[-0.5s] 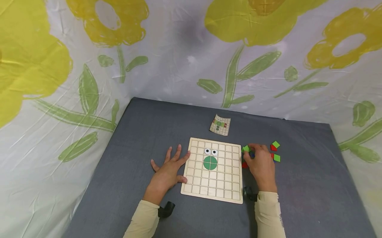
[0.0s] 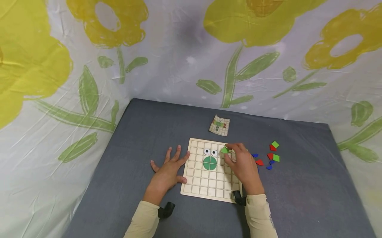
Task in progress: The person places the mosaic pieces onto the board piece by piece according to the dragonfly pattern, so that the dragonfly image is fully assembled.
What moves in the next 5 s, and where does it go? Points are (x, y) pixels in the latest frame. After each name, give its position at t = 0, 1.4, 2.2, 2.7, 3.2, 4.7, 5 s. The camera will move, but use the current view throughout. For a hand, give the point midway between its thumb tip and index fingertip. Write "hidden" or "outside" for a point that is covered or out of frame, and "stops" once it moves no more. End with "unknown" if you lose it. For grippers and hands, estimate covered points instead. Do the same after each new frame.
light green square tile: (224, 151) (199, 158) stops
right hand: (220, 150) (194, 157) (195, 158) (195, 158) (195, 158) (238, 164) (238, 165)

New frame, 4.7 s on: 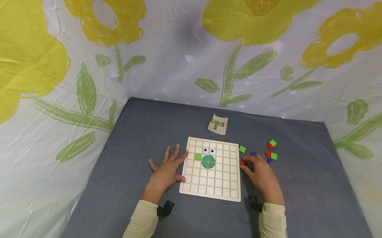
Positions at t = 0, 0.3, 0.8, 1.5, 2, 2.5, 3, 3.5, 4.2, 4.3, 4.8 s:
red quarter-circle tile: (242, 163) (242, 163) (243, 163) (239, 159) (218, 153) (201, 153) (193, 154) (192, 155) stops
right hand: (236, 163) (237, 163) (239, 163) (233, 159) (213, 154) (197, 153) (189, 155) (187, 155) stops

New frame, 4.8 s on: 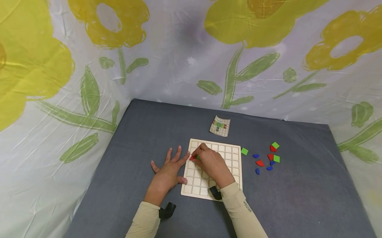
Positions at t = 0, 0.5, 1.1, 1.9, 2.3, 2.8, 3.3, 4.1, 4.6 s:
light green square tile: (244, 151) (244, 151) (244, 151) (244, 151) (244, 151) (244, 150) (245, 151) (216, 155) (203, 161)
right hand: (189, 158) (190, 157) (208, 152) (239, 149) (240, 151) (239, 150) (240, 151) (212, 155) (198, 161)

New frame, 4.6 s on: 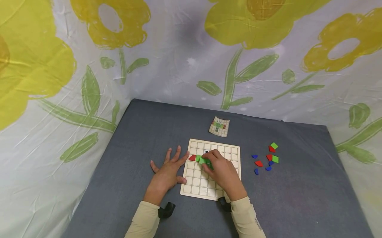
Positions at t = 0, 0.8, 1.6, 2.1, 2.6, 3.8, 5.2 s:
right hand: (198, 161) (194, 165) (194, 166) (194, 167) (194, 166) (248, 157) (253, 163)

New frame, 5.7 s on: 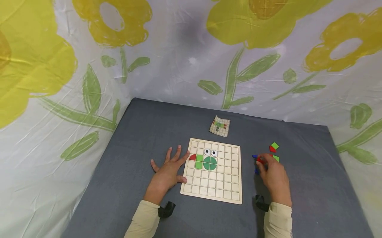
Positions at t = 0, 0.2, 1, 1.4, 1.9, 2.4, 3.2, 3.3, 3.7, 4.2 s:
red quarter-circle tile: (259, 159) (252, 154) (215, 156) (204, 157) (194, 160) (192, 162) (191, 165) stops
right hand: (252, 159) (244, 155) (211, 155) (201, 156) (193, 160) (189, 161) (187, 163) stops

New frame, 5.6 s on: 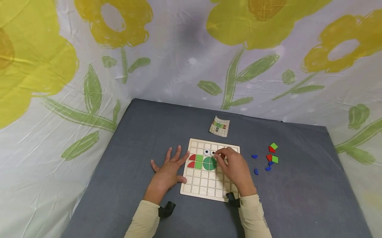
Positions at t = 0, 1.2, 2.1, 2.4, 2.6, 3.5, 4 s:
light green square tile: (275, 159) hidden (275, 160) (275, 161) (274, 161) (242, 155) (226, 160)
right hand: (211, 155) (266, 153) (270, 161) (270, 163) (270, 164) (237, 156) (222, 160)

